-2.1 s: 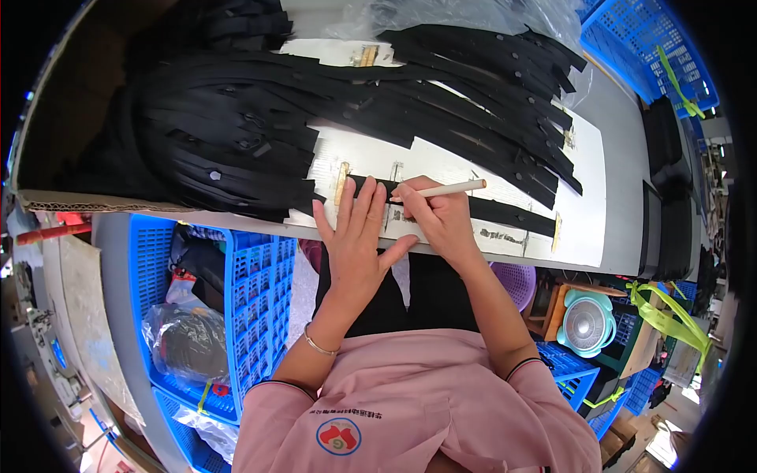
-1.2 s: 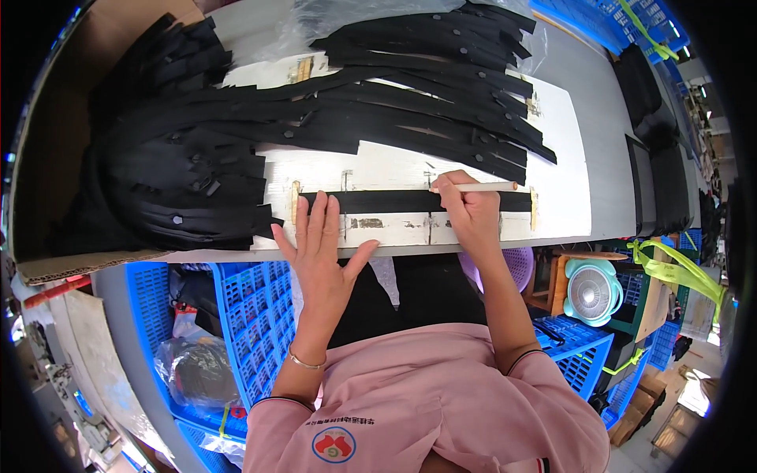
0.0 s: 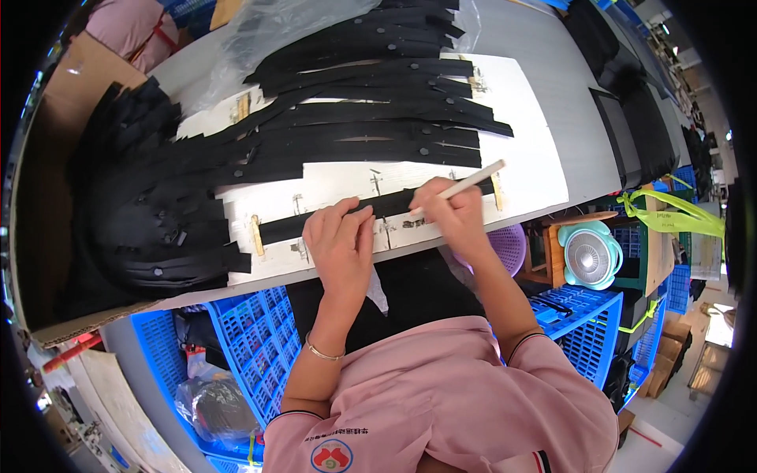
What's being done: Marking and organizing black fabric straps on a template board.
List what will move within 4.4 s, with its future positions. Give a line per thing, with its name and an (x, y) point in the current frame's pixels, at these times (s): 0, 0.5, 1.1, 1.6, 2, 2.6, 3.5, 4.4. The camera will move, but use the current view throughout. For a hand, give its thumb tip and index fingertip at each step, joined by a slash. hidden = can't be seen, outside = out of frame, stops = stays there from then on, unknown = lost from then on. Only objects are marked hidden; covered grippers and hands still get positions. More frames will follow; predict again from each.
white marking pen: (458, 187) (496, 169) (491, 173) (504, 184) (451, 149) (473, 195) (492, 226) (349, 203)
black zipper strap: (381, 206) (381, 206) (381, 206) (381, 206) (363, 150) (367, 145) stops
black zipper strap: hidden hidden hidden hidden (192, 184) (270, 203) (377, 206) (378, 209)
left hand: (369, 222)/(368, 215) (429, 206)/(429, 193) (441, 198)/(442, 189) (329, 200)/(346, 159) (243, 182)/(246, 167) (332, 205)/(332, 188) (332, 254)/(288, 225) (344, 254)/(293, 225)
right hand: (416, 200)/(412, 210) (470, 169)/(459, 180) (464, 178)/(458, 188) (474, 171)/(460, 174) (420, 158)/(438, 125) (453, 174)/(461, 158) (477, 217)/(483, 200) (316, 211)/(315, 209)

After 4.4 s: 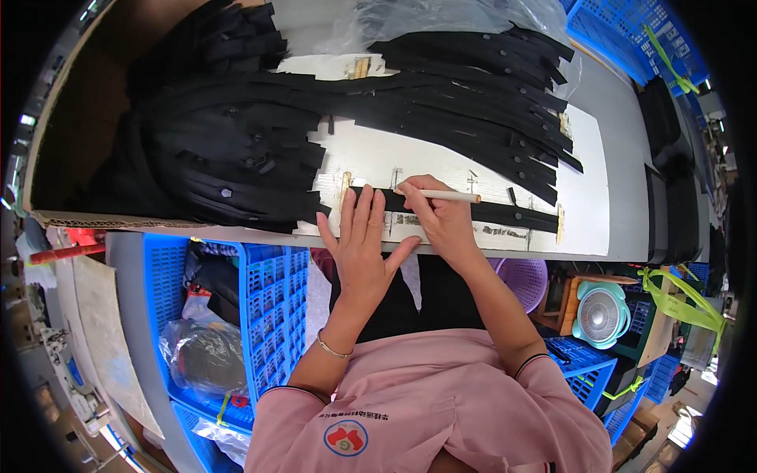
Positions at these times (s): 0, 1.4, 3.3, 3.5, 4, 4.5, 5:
white marking pen: (438, 194) (511, 206) (558, 219) (559, 221) (567, 231) (525, 205) (541, 180)
black zipper strap: (461, 209) (461, 209) (461, 209) (461, 209) (461, 209) (461, 209) (470, 140)
black zipper strap: hidden hidden hidden hidden hidden (292, 87) (362, 151)
left hand: (413, 240)/(376, 196) (454, 256)/(428, 198) (513, 226)/(516, 218) unknown
right hand: (405, 191)/(401, 189) (485, 193)/(475, 199) (540, 205)/(528, 212) (540, 213)/(530, 220) (547, 216)/(537, 215) (505, 201)/(519, 174) (523, 171)/(537, 150)

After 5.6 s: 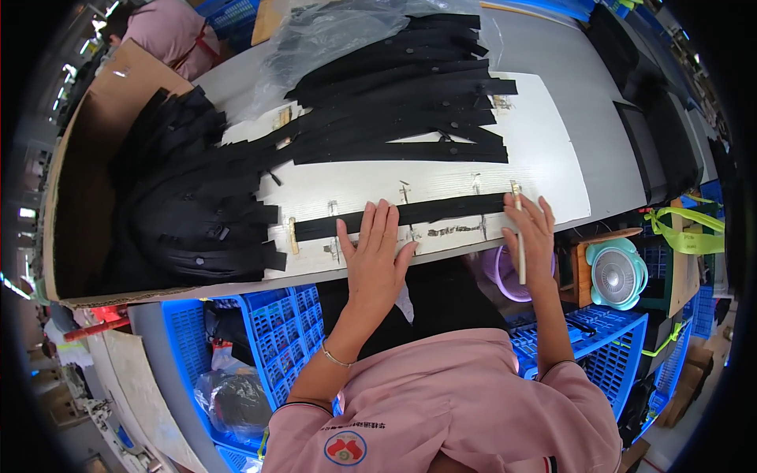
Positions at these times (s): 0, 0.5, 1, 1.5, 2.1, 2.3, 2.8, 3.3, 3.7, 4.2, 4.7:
white marking pen: (519, 235) (527, 235) (391, 209) (381, 215) (383, 219) (447, 200) (454, 200) (449, 203) (510, 199) (520, 190) (518, 194)
left hand: (413, 246)/(392, 209) (370, 266)/(331, 230) (374, 264)/(335, 228) unknown
right hand: (502, 228)/(505, 211) (515, 220)/(514, 207) (358, 214)/(352, 212) (350, 219)/(350, 216) (355, 227)/(355, 234) (409, 200)/(402, 209) (425, 195)/(421, 202) (422, 204)/(421, 217) (478, 194)/(469, 206) (496, 183)/(486, 194) (495, 191)/(488, 201)

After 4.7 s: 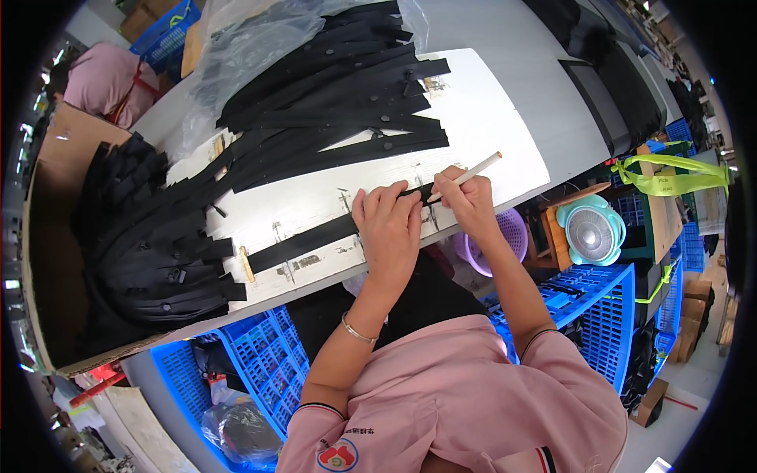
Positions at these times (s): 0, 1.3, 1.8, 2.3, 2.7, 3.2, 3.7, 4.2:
white marking pen: (465, 176) (469, 164) (473, 178) (468, 213) (476, 217) (435, 227) (328, 226) (326, 229)
black zipper strap: hidden (185, 187) (286, 211) (352, 214) (353, 218) (351, 224) stops
left hand: (418, 208)/(416, 198) (215, 187)/(212, 181) (380, 213)/(372, 199) (402, 241)/(378, 205) (328, 269)/(290, 242) (329, 274)/(284, 251) stops
right hand: (439, 178)/(435, 189) (445, 158)/(436, 172) (447, 167)/(436, 157) (450, 210)/(451, 179) (461, 207)/(457, 179) (405, 209)/(394, 189) (298, 235)/(295, 232) (299, 239)/(300, 243)

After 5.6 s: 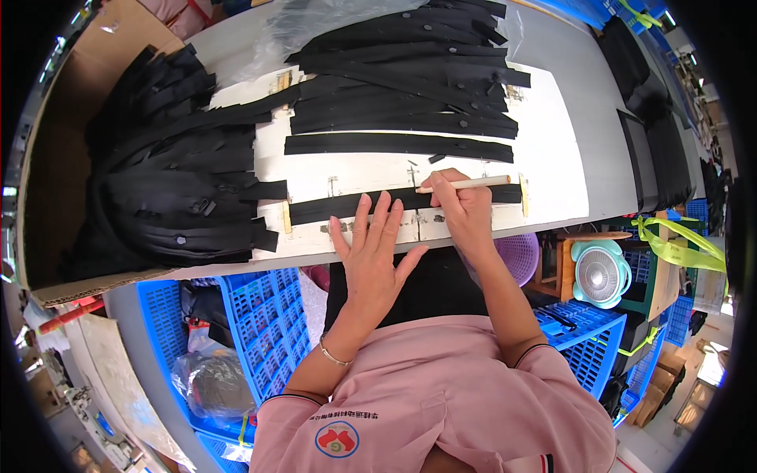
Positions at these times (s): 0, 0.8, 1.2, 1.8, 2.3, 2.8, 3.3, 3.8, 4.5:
white marking pen: (462, 184) (538, 187) (527, 182) (517, 186) (519, 191) (536, 198) (479, 170) (488, 141) (507, 235)
black zipper strap: (401, 143) (401, 143) (401, 143) (401, 143) (401, 143) (401, 143) (401, 143) (393, 138) (399, 128)
black zipper strap: (408, 199) (408, 199) (408, 199) (408, 199) (408, 199) (408, 199) (399, 176) (394, 150) (398, 141)
black zipper strap: (231, 116) (231, 116) (231, 116) (231, 116) (231, 116) (231, 116) (228, 116) (372, 159) (408, 200)
black zipper strap: hidden hidden hidden hidden hidden hidden hidden (226, 182) (258, 181)
left hand: (421, 249)/(397, 205) (412, 247)/(392, 207) (464, 218)/(461, 193) (473, 201)/(470, 191) (472, 202)/(470, 191) (346, 150)/(360, 121) (256, 110)/(255, 95) (348, 175)/(359, 133) (396, 236)/(381, 197)
right hand: (433, 178)/(423, 187) (514, 178)/(497, 186) (507, 172)/(491, 183) (496, 175)/(485, 182) (497, 185)/(487, 195) (511, 184)/(498, 185) (452, 180)/(475, 145) (466, 143)/(479, 121) (492, 223)/(502, 205)

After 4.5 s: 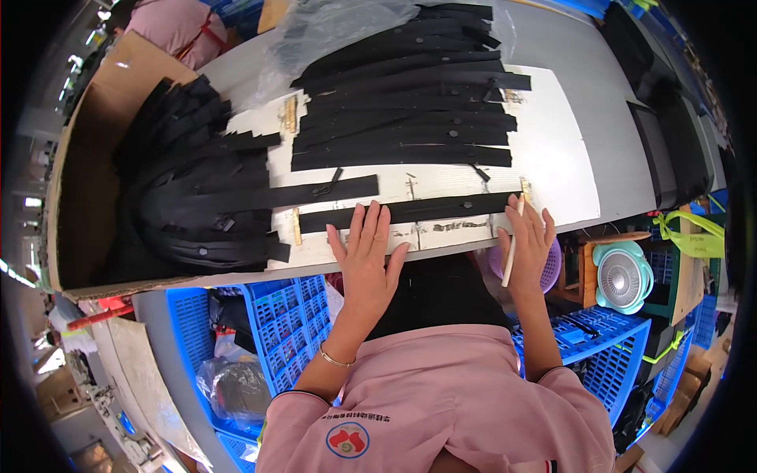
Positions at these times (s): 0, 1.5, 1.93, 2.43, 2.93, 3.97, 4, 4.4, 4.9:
white marking pen: (513, 241) (387, 205) (377, 210) (461, 194) (454, 196) (532, 186) (530, 185) (522, 187) (518, 191)
left hand: (402, 246)/(385, 209) (372, 252)/(338, 221) (371, 253)/(338, 220) (367, 254)/(335, 222) (401, 236)/(393, 213) (404, 222)/(402, 214) (406, 221)/(405, 213) (475, 211)/(475, 202) (473, 208)/(473, 201)
right hand: (498, 229)/(507, 210) (356, 207)/(353, 209) (354, 219)/(353, 224) (433, 189)/(425, 197) (426, 191)/(424, 198) (508, 180)/(495, 194) (508, 180)/(495, 194) (500, 181)/(490, 190) (498, 190)/(490, 200)

